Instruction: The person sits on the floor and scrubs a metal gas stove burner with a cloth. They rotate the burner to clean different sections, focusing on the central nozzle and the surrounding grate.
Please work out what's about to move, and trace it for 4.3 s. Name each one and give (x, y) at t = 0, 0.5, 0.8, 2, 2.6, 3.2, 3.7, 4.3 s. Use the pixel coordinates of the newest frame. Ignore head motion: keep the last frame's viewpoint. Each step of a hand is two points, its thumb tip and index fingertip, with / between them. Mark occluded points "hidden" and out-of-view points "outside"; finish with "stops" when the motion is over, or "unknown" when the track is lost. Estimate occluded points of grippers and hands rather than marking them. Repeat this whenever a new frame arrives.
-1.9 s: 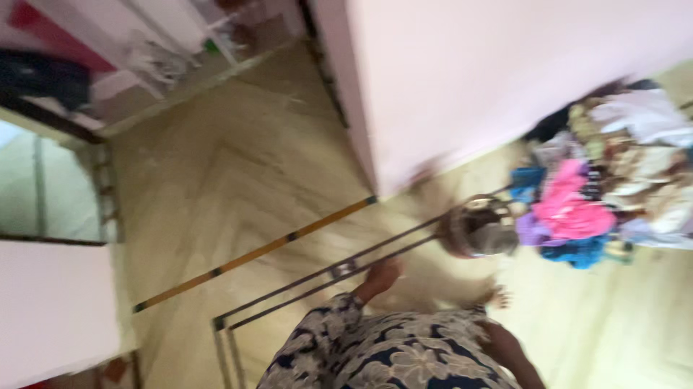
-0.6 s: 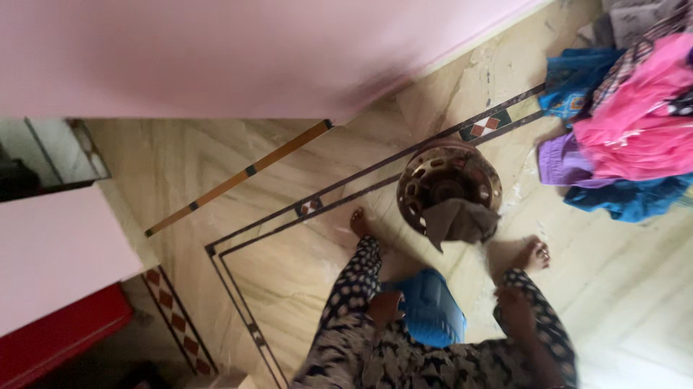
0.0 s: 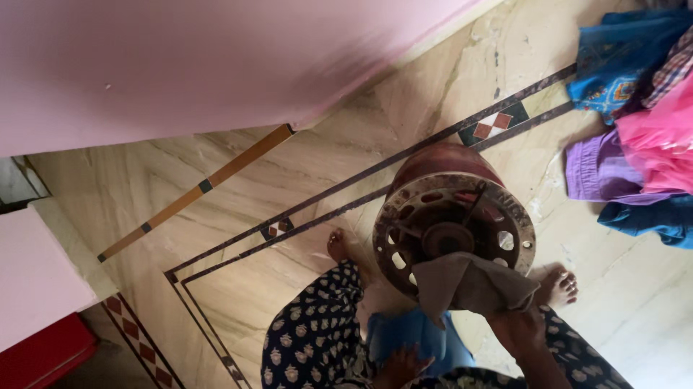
round metal gas stove with red cylinder: (452, 241) (445, 225) (440, 225) (441, 298) (465, 281) (461, 293) (449, 327) outside
grey-brown scrubbing cloth: (471, 283) (447, 258) (436, 253) (408, 363) (440, 352) outside (436, 385) outside
blue plastic stool: (420, 340) (425, 309) (413, 319) hidden hidden hidden hidden hidden
left hand: (432, 357)/(444, 344) (452, 319)/(466, 308) (466, 301)/(478, 288) (392, 249)/(410, 238) (417, 256)/(415, 239) (452, 329)/(465, 312) (451, 314)/(464, 305) (424, 296)/(435, 305)
right hand: (524, 291)/(498, 267) (476, 266)/(472, 249) (469, 259)/(467, 245) (470, 300)/(469, 291) (493, 290)/(486, 280) (479, 338)/(489, 330) (454, 327)/(464, 309) (489, 327)/(487, 318)

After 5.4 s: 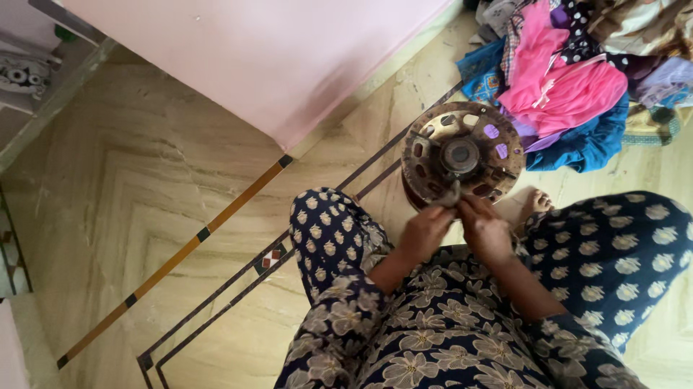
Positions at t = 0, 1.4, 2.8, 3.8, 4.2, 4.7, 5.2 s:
grey-brown scrubbing cloth: (449, 200) (470, 176) (472, 192) (410, 170) (424, 151) (426, 128) (454, 117)
left hand: (452, 222)/(454, 211) (462, 202)/(470, 189) (453, 218)/(466, 210) (406, 180)/(399, 175) (417, 166)/(412, 156) (413, 146)/(410, 132) (421, 141)/(421, 136)
right hand: (465, 207)/(458, 199) (499, 202)/(489, 185) (481, 205)/(481, 197) (419, 184)/(412, 172) (441, 168)/(434, 153) (426, 158)/(420, 142) (471, 126)/(469, 117)

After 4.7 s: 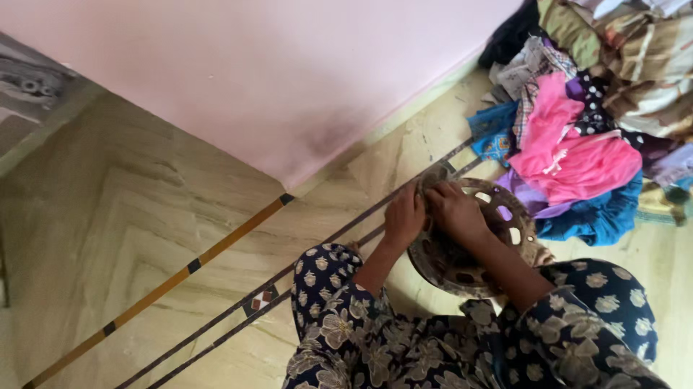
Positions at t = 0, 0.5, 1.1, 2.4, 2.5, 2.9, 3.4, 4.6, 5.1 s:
round metal gas stove with red cylinder: (472, 236) (469, 227) (462, 223) (444, 195) (444, 197) (443, 195) (447, 200) (440, 202) (437, 201)
grey-brown scrubbing cloth: (434, 179) (463, 170) (472, 159) (446, 160) (442, 164) (480, 183) (426, 196) (454, 166) (449, 163)
left hand: (420, 195)/(418, 180) (429, 190)/(429, 185) (412, 195)/(411, 189) (418, 177)/(407, 156) (421, 179)/(410, 158) (422, 182)/(410, 159) (411, 176)/(412, 164) (435, 196)/(422, 170) (446, 209)/(433, 177)
right hand: (433, 209)/(428, 193) (480, 182)/(479, 172) (498, 155)/(485, 152) (467, 177)/(464, 152) (461, 175)/(456, 158) (501, 191)/(501, 187) (439, 218)/(428, 206) (475, 187)/(461, 177) (458, 185)/(449, 160)

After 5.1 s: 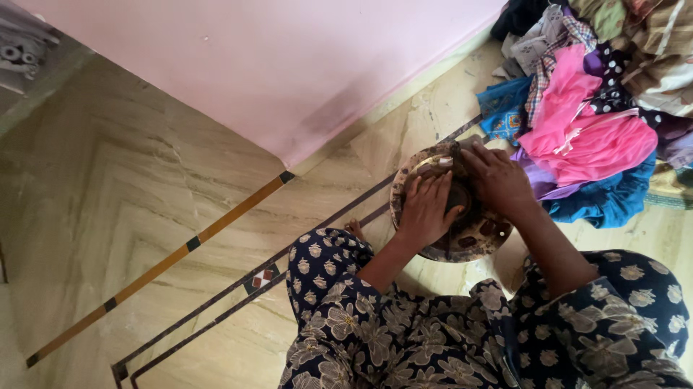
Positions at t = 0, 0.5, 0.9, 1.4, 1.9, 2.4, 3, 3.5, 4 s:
round metal gas stove with red cylinder: (453, 200) (456, 208) (456, 218) (456, 218) (464, 221) (460, 207) (454, 186) (464, 203) (465, 211)
grey-brown scrubbing cloth: (466, 155) (489, 178) (486, 248) (484, 275) (456, 252) (446, 238) (439, 216) (430, 230) (428, 241)
left hand: (460, 205)/(447, 170) (463, 210)/(450, 174) (484, 265)/(483, 237) (460, 277)/(460, 258) (433, 267)/(437, 256) (419, 241)/(423, 240) (420, 225)/(428, 211) (404, 231)/(416, 221) (419, 243)/(422, 227)
right hand: (475, 179)/(466, 151) (502, 189)/(510, 182) (487, 255)/(494, 247) (511, 273)/(525, 271) (484, 272)/(478, 249) (474, 252)/(466, 233) (462, 233)/(456, 212) (451, 244)/(451, 238) (449, 261)/(443, 247)

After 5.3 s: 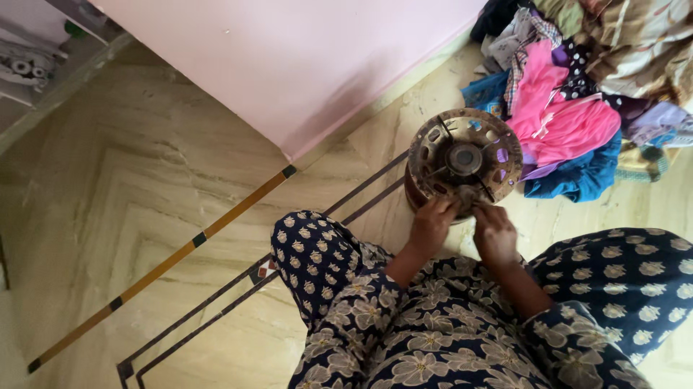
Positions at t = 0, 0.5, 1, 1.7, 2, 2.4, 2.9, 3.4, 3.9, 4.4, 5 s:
grey-brown scrubbing cloth: (465, 201) (418, 182) (482, 203) (423, 190) (467, 198) (449, 185) (437, 182) (457, 193) (430, 179) (458, 198) (445, 188)
left hand: (450, 213)/(457, 201) (403, 198)/(408, 181) (461, 210)/(475, 193) (409, 200)/(416, 182) (442, 203)/(453, 190) (422, 194)/(435, 178) (414, 202)/(421, 180) (434, 205)/(441, 188) (406, 186)/(410, 170) (437, 209)/(445, 195) (438, 199)/(438, 178)
right hand: (482, 217)/(474, 208) (419, 204)/(422, 192) (506, 215)/(495, 202) (444, 215)/(432, 192) (494, 216)/(481, 194) (449, 209)/(444, 183) (442, 207)/(431, 184) (473, 207)/(464, 201) (434, 191)/(430, 177) (478, 207)/(468, 199) (451, 190)/(451, 174)

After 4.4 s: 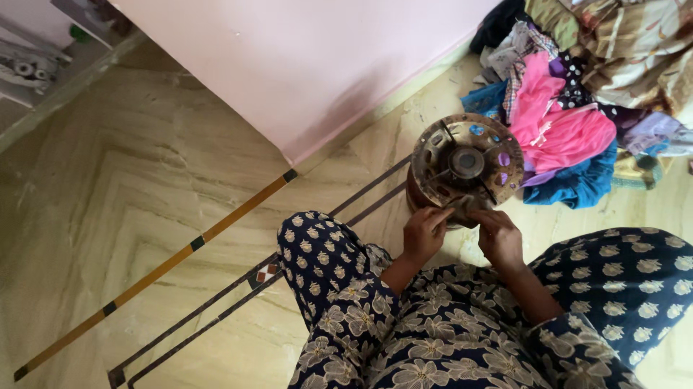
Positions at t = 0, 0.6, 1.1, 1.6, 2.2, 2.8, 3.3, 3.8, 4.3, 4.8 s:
grey-brown scrubbing cloth: (462, 211) (449, 201) (476, 204) (461, 197) (438, 199) (442, 200) (472, 199) (441, 195) (486, 223) (499, 173)
left hand: (442, 222)/(449, 208) (442, 212)/(442, 191) (450, 227)/(459, 216) (443, 205)/(442, 189) (433, 207)/(430, 191) (432, 212)/(431, 192) (444, 217)/(440, 199) (442, 218)/(430, 191) (443, 218)/(442, 194) (447, 223)/(447, 196)
right hand: (482, 221)/(472, 213) (454, 203)/(454, 187) (468, 231)/(472, 210) (472, 208)/(465, 192) (445, 203)/(450, 182) (454, 204)/(456, 191) (491, 209)/(495, 199) (453, 196)/(456, 187) (507, 228)/(509, 216) (513, 183)/(507, 168)

